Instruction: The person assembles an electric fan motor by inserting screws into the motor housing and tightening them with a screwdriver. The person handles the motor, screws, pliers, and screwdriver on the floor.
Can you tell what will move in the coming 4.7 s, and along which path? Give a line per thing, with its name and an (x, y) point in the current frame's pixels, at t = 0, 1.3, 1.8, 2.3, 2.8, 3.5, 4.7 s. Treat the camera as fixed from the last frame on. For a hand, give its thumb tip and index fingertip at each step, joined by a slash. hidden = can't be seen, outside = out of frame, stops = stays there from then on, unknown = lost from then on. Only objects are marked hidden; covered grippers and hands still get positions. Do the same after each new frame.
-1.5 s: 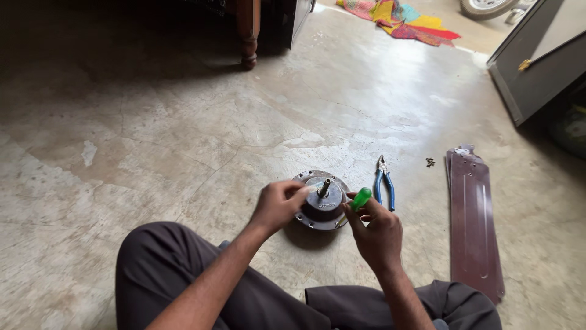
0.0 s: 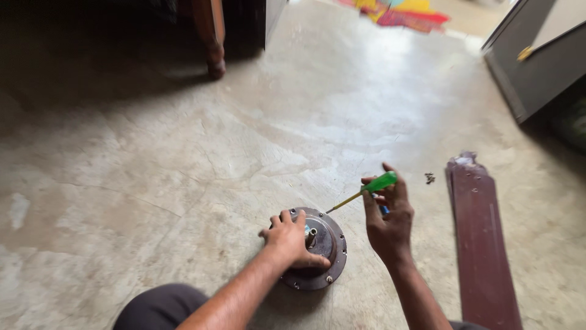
green-handled screwdriver: (365, 190) (348, 202) stops
round brown fan motor: (309, 248) (297, 257) (296, 257) (296, 257) (296, 257) (296, 258) hidden
left hand: (326, 266)/(298, 208) (300, 288)/(310, 224) (297, 287)/(312, 224) unknown
right hand: (366, 191)/(383, 164) (352, 205)/(357, 175) (355, 205)/(360, 173) (354, 207)/(358, 175) (364, 197)/(361, 170) (351, 191)/(355, 179) (361, 189)/(364, 171)

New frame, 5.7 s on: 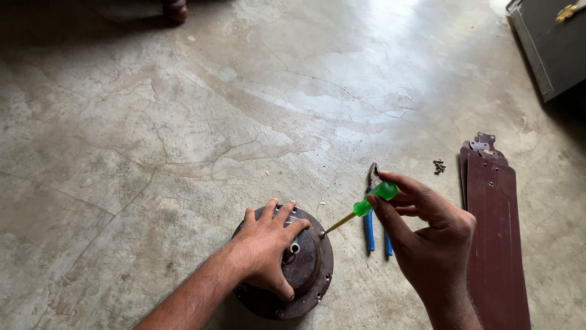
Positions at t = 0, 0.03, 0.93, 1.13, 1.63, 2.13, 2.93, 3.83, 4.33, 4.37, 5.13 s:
green-handled screwdriver: (361, 210) (361, 209) (362, 210) (365, 208) (363, 215) (365, 212) (369, 214) (374, 214) (366, 223) (366, 223) (377, 220)
right hand: (375, 197)/(382, 175) (376, 197)/(382, 175) (377, 197)/(386, 179) (379, 192)/(393, 168) (377, 209)/(373, 182) (380, 202)/(389, 180) (392, 208)/(388, 178) (386, 200)/(396, 183) (379, 225)/(374, 192) (379, 224)/(376, 193) (391, 212)/(402, 186)

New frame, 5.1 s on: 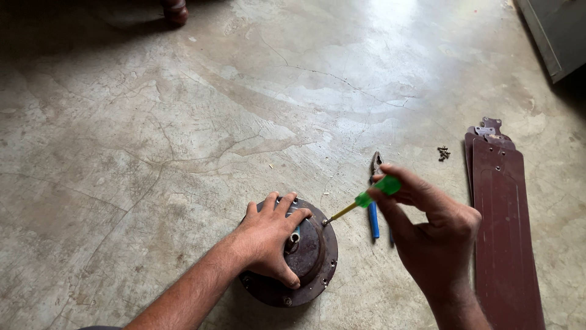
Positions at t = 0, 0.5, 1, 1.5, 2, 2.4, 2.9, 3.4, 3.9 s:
right hand: (377, 192)/(385, 166) (388, 196)/(388, 162) (384, 206)/(377, 166) (382, 207)/(374, 167) (380, 203)/(373, 163) (369, 198)/(366, 169) (364, 192)/(364, 164) (383, 179)/(390, 160) (382, 184)/(392, 157)

